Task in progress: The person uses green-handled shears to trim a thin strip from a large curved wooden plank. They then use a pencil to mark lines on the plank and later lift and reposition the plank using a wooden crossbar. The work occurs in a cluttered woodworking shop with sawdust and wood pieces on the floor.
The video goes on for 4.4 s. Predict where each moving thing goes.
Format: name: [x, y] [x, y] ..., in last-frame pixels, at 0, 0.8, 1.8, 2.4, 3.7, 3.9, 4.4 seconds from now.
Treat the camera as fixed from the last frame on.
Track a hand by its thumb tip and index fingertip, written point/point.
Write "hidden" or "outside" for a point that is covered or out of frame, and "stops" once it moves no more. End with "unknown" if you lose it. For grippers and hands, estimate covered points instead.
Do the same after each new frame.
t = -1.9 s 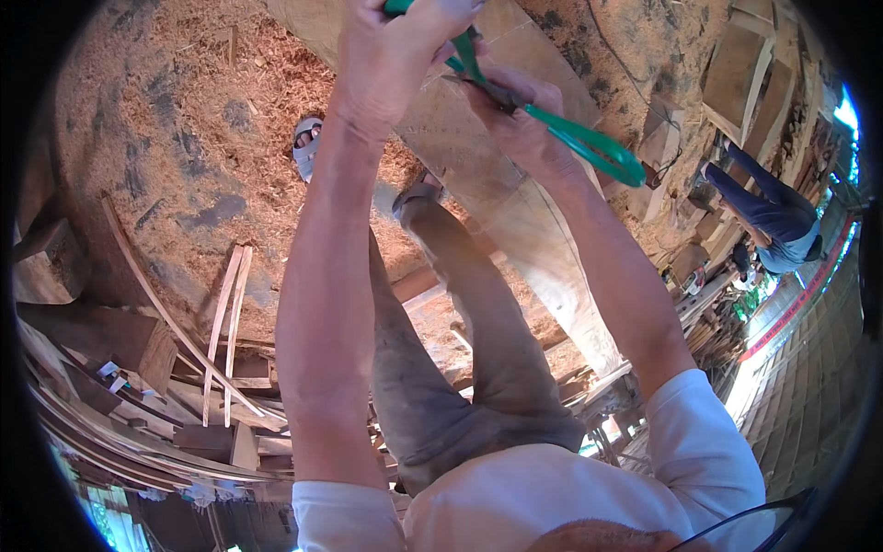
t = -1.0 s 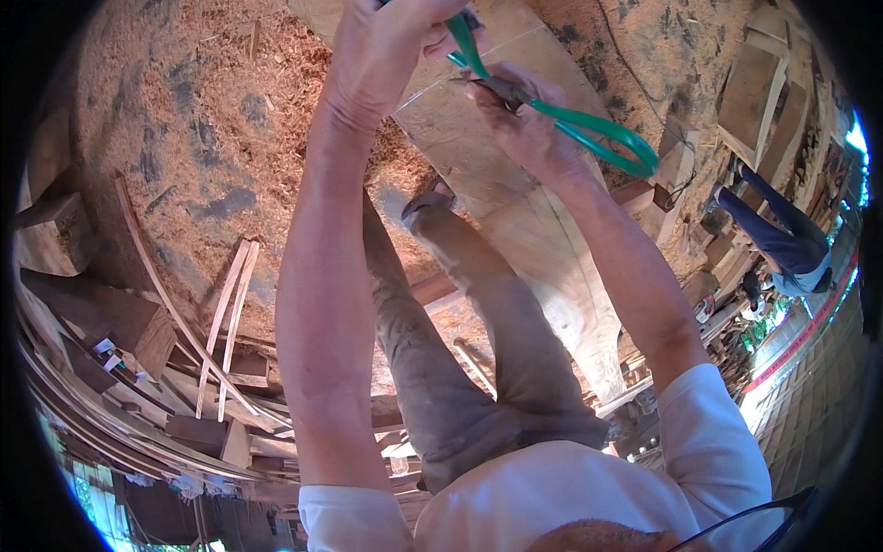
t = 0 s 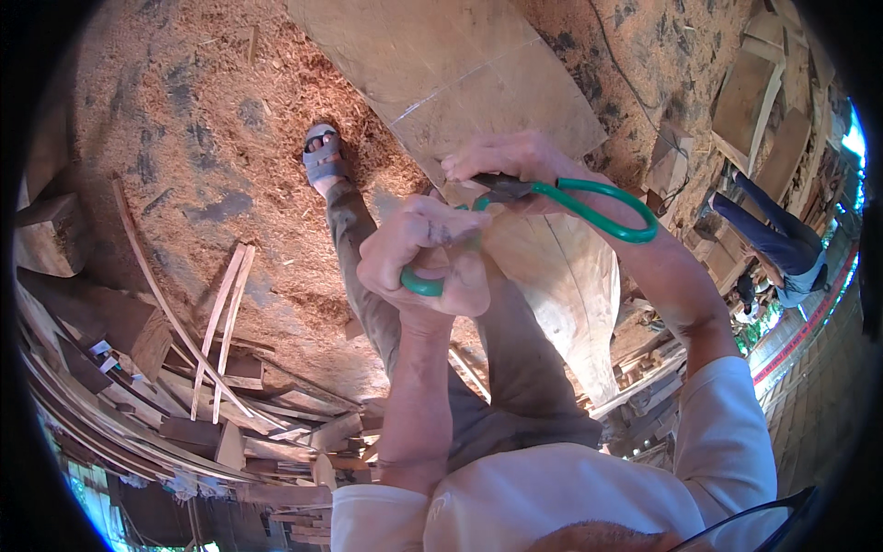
green-handled shears: [510, 189] [500, 111] [570, 106] [582, 112] [495, 98] [492, 100] [559, 85]
left hand: [440, 225]/[462, 213] [455, 15]/[441, 46] [671, 47]/[633, 42] [679, 75]/[639, 53] outside/[456, 9] outside/[431, 26] outside
right hand: [487, 192]/[461, 177] [466, 116]/[466, 93] [520, 91]/[523, 95] [551, 99]/[563, 106] [467, 98]/[489, 76] [463, 106]/[482, 77] [498, 90]/[503, 84]

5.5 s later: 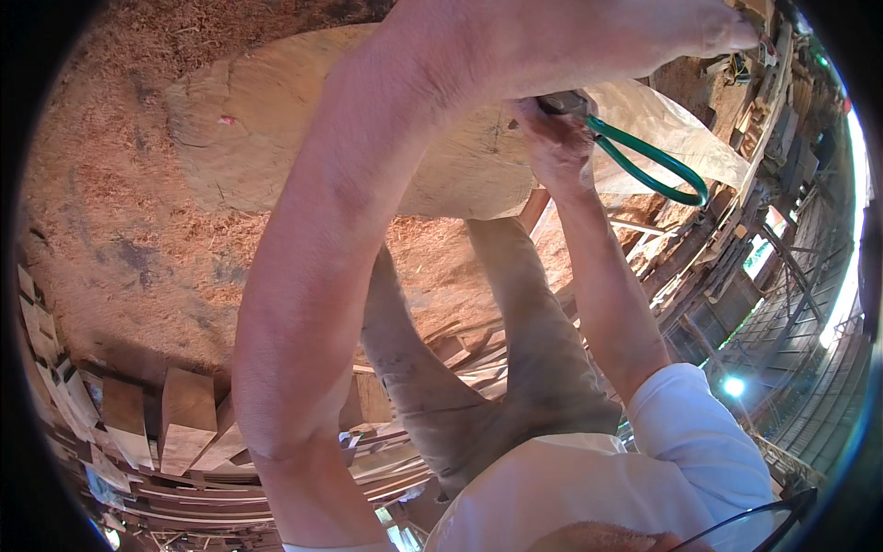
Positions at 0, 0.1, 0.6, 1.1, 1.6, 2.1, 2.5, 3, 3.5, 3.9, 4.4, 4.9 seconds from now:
green-handled shears: [571, 105] [553, 81] [542, 101] [516, 73] [518, 85] [521, 90] [473, 108] [429, 158] [456, 142] [429, 175] [442, 113] [475, 115]
left hand: [738, 22]/[619, 48] outside/[606, 31] [696, 11]/[600, 69] outside/[574, 22] outside/[552, 16] outside/[564, 25] outside/[424, 44] [285, 131]/[324, 174] [350, 82]/[356, 126] [281, 189]/[321, 211] [337, 17]/[345, 76] [413, 5]/[397, 59]
right hand: [497, 80]/[498, 61] [488, 74]/[489, 55] [487, 88]/[482, 73] [475, 79]/[470, 66] [466, 73]/[460, 59] [466, 75]/[466, 58] [456, 89]/[451, 74] [427, 129]/[407, 114] [427, 128]/[424, 98] [416, 155]/[397, 132] [431, 99]/[429, 72] [430, 111]/[436, 82]

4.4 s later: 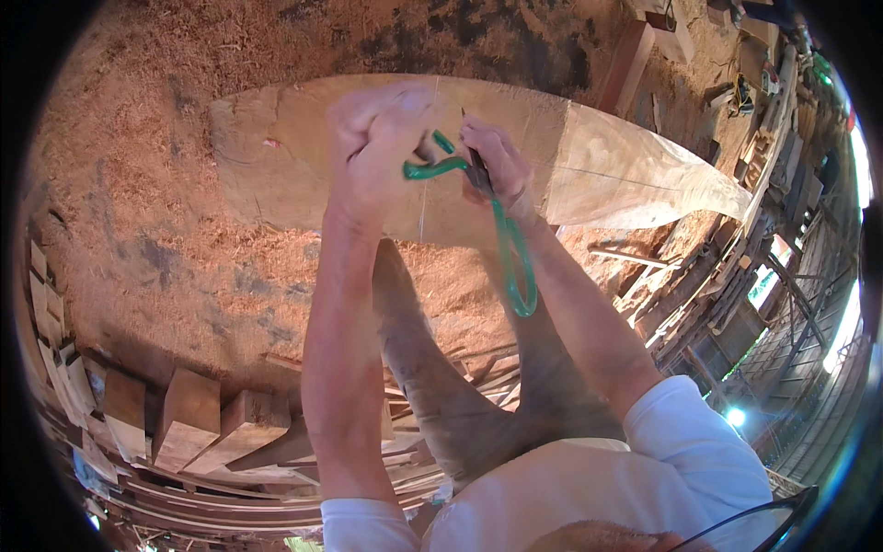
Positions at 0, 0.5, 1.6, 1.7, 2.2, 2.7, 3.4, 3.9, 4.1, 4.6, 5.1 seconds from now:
green-handled shears: [479, 175] [504, 178] [484, 242] [481, 237] [514, 258] [534, 298] [547, 349] [503, 385] [468, 406] [410, 449] [436, 422]
left hand: [415, 99]/[413, 144] [475, 103]/[456, 139] [396, 299]/[418, 303] [396, 288]/[417, 291] [466, 344]/[490, 321] [456, 384]/[451, 356] [297, 410]/[291, 390] [263, 403]/[261, 393] [198, 390]/[196, 387] [204, 382]/[206, 374] [242, 383]/[235, 380]
right hand: [464, 153]/[466, 133] [463, 164]/[470, 139] [460, 251]/[450, 220] [461, 247]/[456, 214] [498, 252]/[483, 245] [516, 286]/[512, 275] [528, 357]/[530, 353] [486, 389]/[485, 388] [456, 413]/[453, 407] [399, 452]/[397, 445] [426, 429]/[423, 421]

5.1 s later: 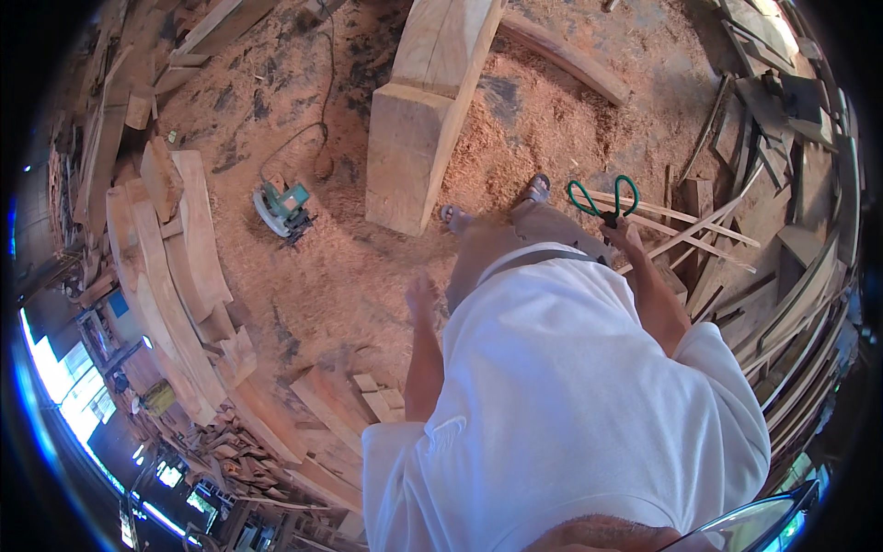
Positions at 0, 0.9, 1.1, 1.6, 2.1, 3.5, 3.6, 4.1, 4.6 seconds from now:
green-handled shears: [610, 217] [553, 106] [545, 98] [570, 67] [616, 86] [647, 107] [650, 109] [648, 95] [647, 97]
left hand: [423, 272]/[429, 279] [470, 277]/[476, 276] [432, 247]/[436, 247] [460, 230]/[468, 232] [446, 201]/[449, 202] [481, 187]/[484, 191] [488, 188]/[491, 193] [502, 187]/[505, 193] [504, 187]/[506, 193]
right hand: [601, 228]/[607, 226] [501, 95]/[508, 93] [488, 87]/[495, 86] [523, 65]/[527, 68] [605, 97]/[609, 99] [640, 118]/[648, 120] [645, 120]/[652, 122] [646, 108]/[649, 108] [645, 110]/[650, 110]

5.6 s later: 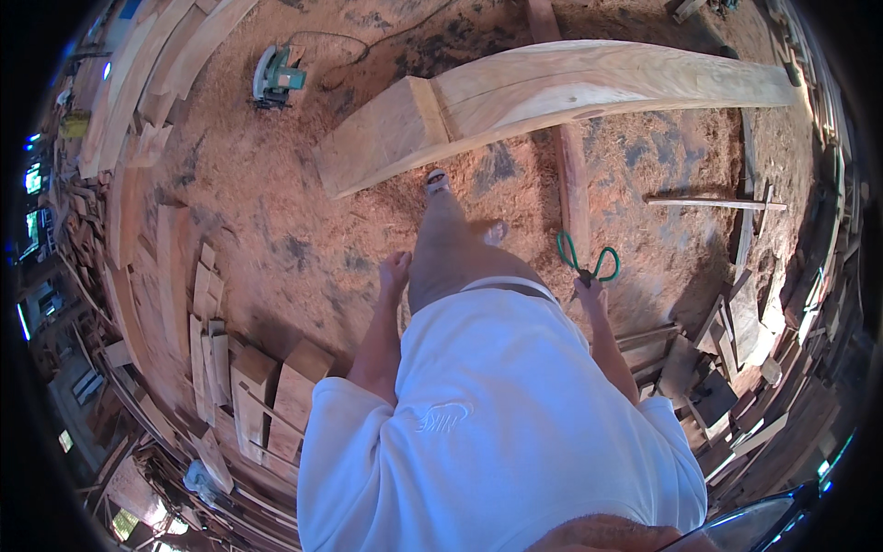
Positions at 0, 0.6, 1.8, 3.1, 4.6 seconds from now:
green-handled shears: [586, 275] [593, 206] [540, 107] [478, 116] [429, 71]
left hand: [408, 253]/[409, 258] [407, 208]/[411, 211] [498, 138]/[486, 136] [462, 136]/[472, 145] [395, 65]/[402, 75]
right hand: [575, 280]/[580, 281] [583, 210]/[587, 207] [555, 112]/[550, 108] [489, 107]/[485, 107] [441, 75]/[431, 76]

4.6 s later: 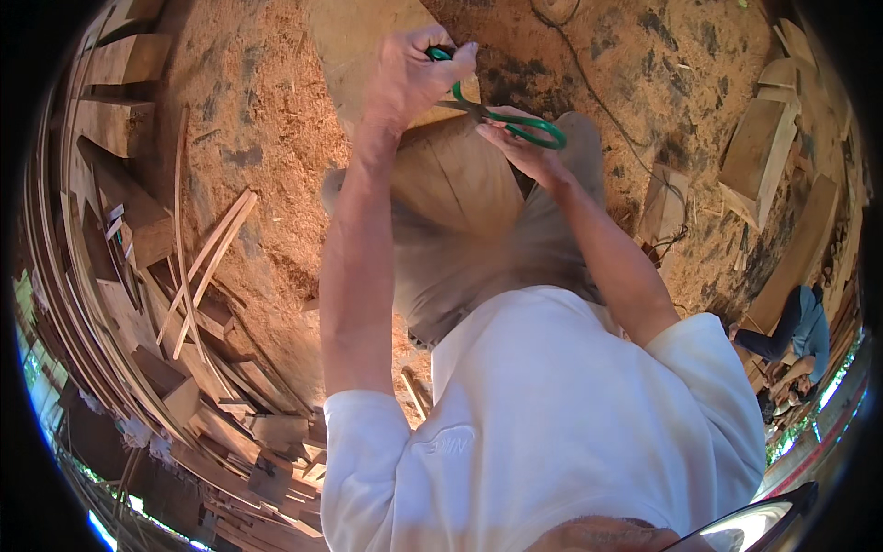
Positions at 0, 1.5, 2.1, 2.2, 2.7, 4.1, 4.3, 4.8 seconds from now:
green-handled shears: [477, 112] [405, 126] [408, 127] [409, 127] [401, 132] stops
left hand: [473, 49]/[452, 64] [363, 116]/[363, 135] [369, 113]/[368, 130] [370, 113]/[369, 131] [356, 123]/[358, 145] [368, 127]/[367, 145] [366, 120]/[366, 141] [372, 129]/[369, 147]
right hand: [478, 129]/[478, 111] [426, 118]/[419, 106] [435, 117]/[433, 106] [436, 118]/[433, 106] [435, 136]/[421, 117] [435, 124]/[427, 113] [430, 119]/[423, 109] [431, 125]/[421, 116]

